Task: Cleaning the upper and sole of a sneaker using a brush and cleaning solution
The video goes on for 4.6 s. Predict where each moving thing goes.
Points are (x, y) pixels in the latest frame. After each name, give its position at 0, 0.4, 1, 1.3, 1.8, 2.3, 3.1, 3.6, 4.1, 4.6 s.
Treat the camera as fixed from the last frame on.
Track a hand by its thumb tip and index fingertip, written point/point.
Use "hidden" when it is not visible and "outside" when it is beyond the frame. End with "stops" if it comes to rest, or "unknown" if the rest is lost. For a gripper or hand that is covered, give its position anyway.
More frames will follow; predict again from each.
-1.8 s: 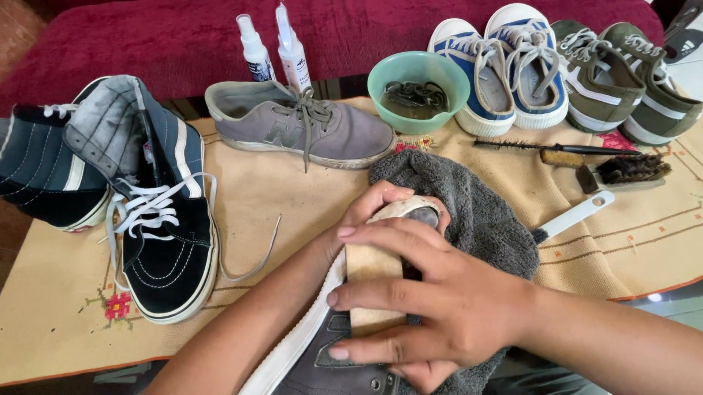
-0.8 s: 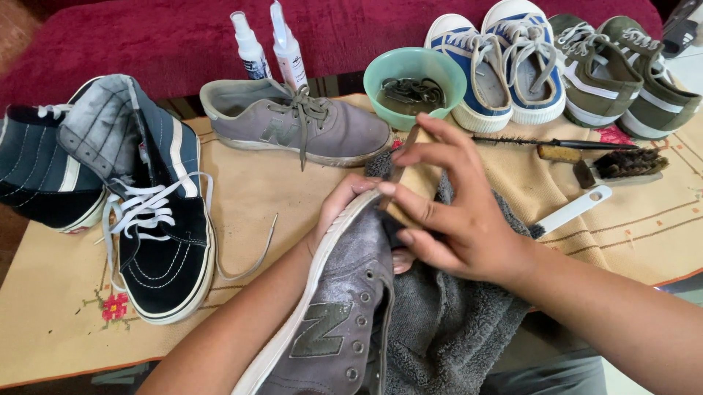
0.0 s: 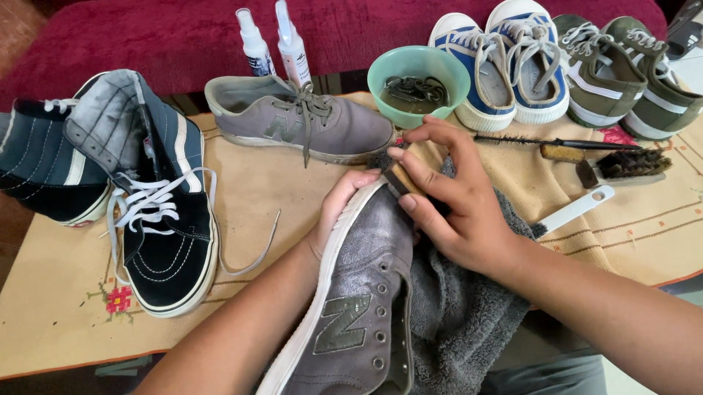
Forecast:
gray sneaker without laces: (354, 302) (358, 301) (357, 314) (368, 302) (368, 305) (354, 323) (368, 305) (358, 316) (357, 328) (360, 333)
wooden block scrub brush: (409, 184) (407, 180) (387, 238) (413, 182) (398, 208) (375, 253) (398, 213) (384, 245) (376, 257) (379, 260)
left hand: (377, 173)/(409, 181) (377, 172)/(404, 172) (368, 171)/(391, 172) (368, 173)/(398, 170) (369, 173)/(389, 179) (373, 173)/(404, 182) (370, 174)/(399, 177) (369, 176)/(383, 182) (376, 176)/(406, 188) (375, 175)/(408, 188)
right hand: (408, 195)/(390, 152) (404, 199)/(392, 155) (383, 309)/(351, 255) (398, 212)/(390, 162) (386, 254)/(363, 204) (378, 328)/(335, 283) (385, 256)/(361, 213) (381, 315)/(344, 269) (379, 329)/(336, 291) (386, 336)/(344, 300)

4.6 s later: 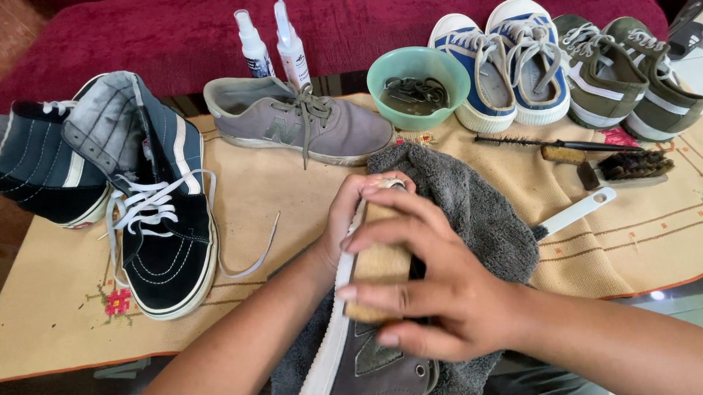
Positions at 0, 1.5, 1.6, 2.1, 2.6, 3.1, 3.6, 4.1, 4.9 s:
gray sneaker without laces: (360, 335) (360, 353) (380, 307) (381, 303) (377, 300) (374, 304) (362, 310) (348, 313) (340, 317)
wooden block scrub brush: (379, 261) (371, 280) (382, 220) (396, 198) (389, 187) (383, 194) (393, 248) (389, 247) (391, 256)
left hand: (376, 176)/(408, 189) (378, 179)/(407, 190) (379, 177)/(397, 185) (376, 177)/(407, 174) (368, 174)/(394, 176) (373, 179)/(405, 172) (377, 182)/(394, 205) (379, 185)/(386, 211) (386, 188)/(385, 211)
right hand: (387, 339)/(344, 301) (385, 357)/(343, 337) (386, 272)/(360, 246) (390, 236)/(375, 204) (399, 217)/(384, 181) (407, 218)/(383, 191) (419, 302)/(375, 280) (410, 308)/(371, 278) (407, 327)/(364, 294)

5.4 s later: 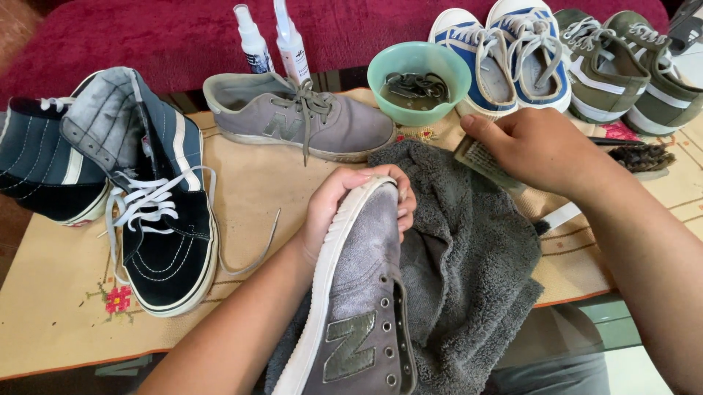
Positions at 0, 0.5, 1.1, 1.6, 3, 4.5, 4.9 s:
gray sneaker without laces: (354, 296) (361, 292) (378, 305) (352, 286) (375, 298) (383, 303) (374, 314)
wooden block scrub brush: (487, 162) (526, 158) stops
dark gray fluffy towel: (461, 269) (456, 275) (442, 308) (447, 331) (466, 276) (457, 312) (450, 335)
left hand: (368, 178)/(398, 194) (361, 164)/(386, 179) (345, 158)/(356, 180) (340, 164)/(365, 176) (370, 165)/(389, 182) (370, 166)/(376, 184) (364, 165)/(379, 183)
right hand: (463, 120)/(515, 166) (439, 191)/(457, 184) (403, 225)/(393, 222) (478, 294)/(445, 303) (493, 163)/(470, 159) (404, 219)/(403, 178) (410, 281)/(384, 264)

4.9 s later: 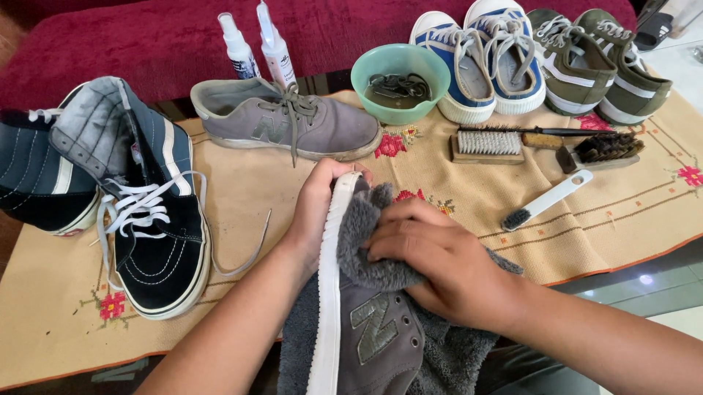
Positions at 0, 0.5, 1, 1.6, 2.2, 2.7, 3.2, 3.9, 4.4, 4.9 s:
gray sneaker without laces: (365, 307) (356, 318) (371, 303) (338, 293) (338, 291) (337, 281) (336, 268) (338, 277) (341, 282) (341, 282)
wooden block scrub brush: (487, 146) (487, 146) (487, 146) (487, 146) (487, 146) (487, 146) (487, 146) (484, 142) (489, 143) (438, 34)
dark gray fluffy towel: (428, 313) (433, 334) (434, 300) (448, 262) (452, 258) stops
left hand: (350, 164)/(364, 180) (354, 168)/(366, 183) (363, 164)/(379, 171) (334, 187)/(379, 167) (351, 195)/(368, 156) (348, 160)/(341, 141) (361, 171)/(375, 153) (370, 177)/(399, 180) (374, 185)/(392, 189) (377, 189)/(392, 189)
right hand: (394, 269)/(370, 255) (392, 318)/(364, 310) (402, 229)/(378, 210) (457, 167)/(442, 130) (414, 173)/(407, 167) (399, 174)/(382, 194) (414, 145)/(407, 182) (492, 168)/(464, 123) (482, 168)/(491, 139) (412, 70)/(432, 36)

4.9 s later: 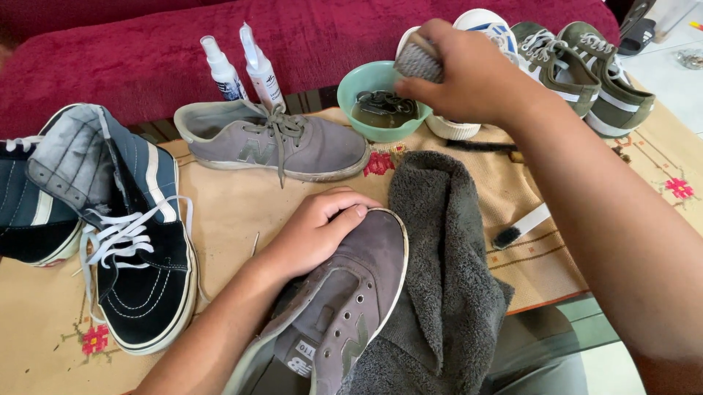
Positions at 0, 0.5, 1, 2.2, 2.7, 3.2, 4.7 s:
wooden block scrub brush: (420, 60) (372, 111) (363, 65) (379, 69) stops
right hand: (398, 88)/(418, 53) (380, 123)/(365, 107) (369, 85)/(354, 38) (380, 85)/(380, 62) (381, 87)/(381, 67) (384, 88)/(379, 41) (384, 92)/(384, 37)

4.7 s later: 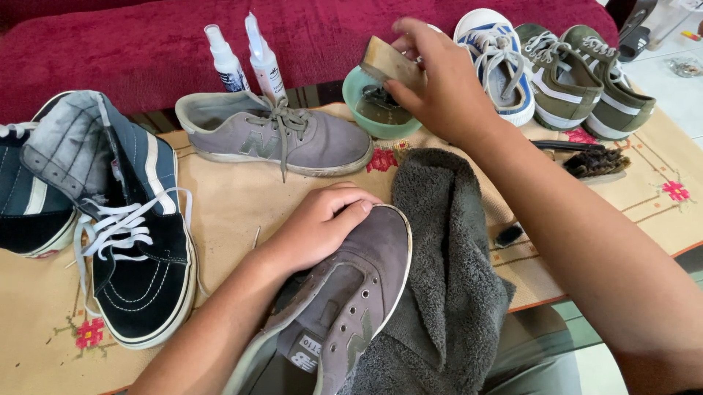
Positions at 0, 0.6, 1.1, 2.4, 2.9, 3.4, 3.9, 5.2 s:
wooden block scrub brush: (392, 65) (393, 69) (404, 132) (395, 219) (395, 311) (398, 255) (405, 217) (397, 314)
right hand: (391, 89)/(394, 33) (392, 86)/(391, 62) (422, 158)/(414, 95) (396, 263)/(364, 216) (415, 357)/(371, 329) (401, 311)/(371, 266) (397, 263)/(378, 206) (423, 364)/(363, 323)

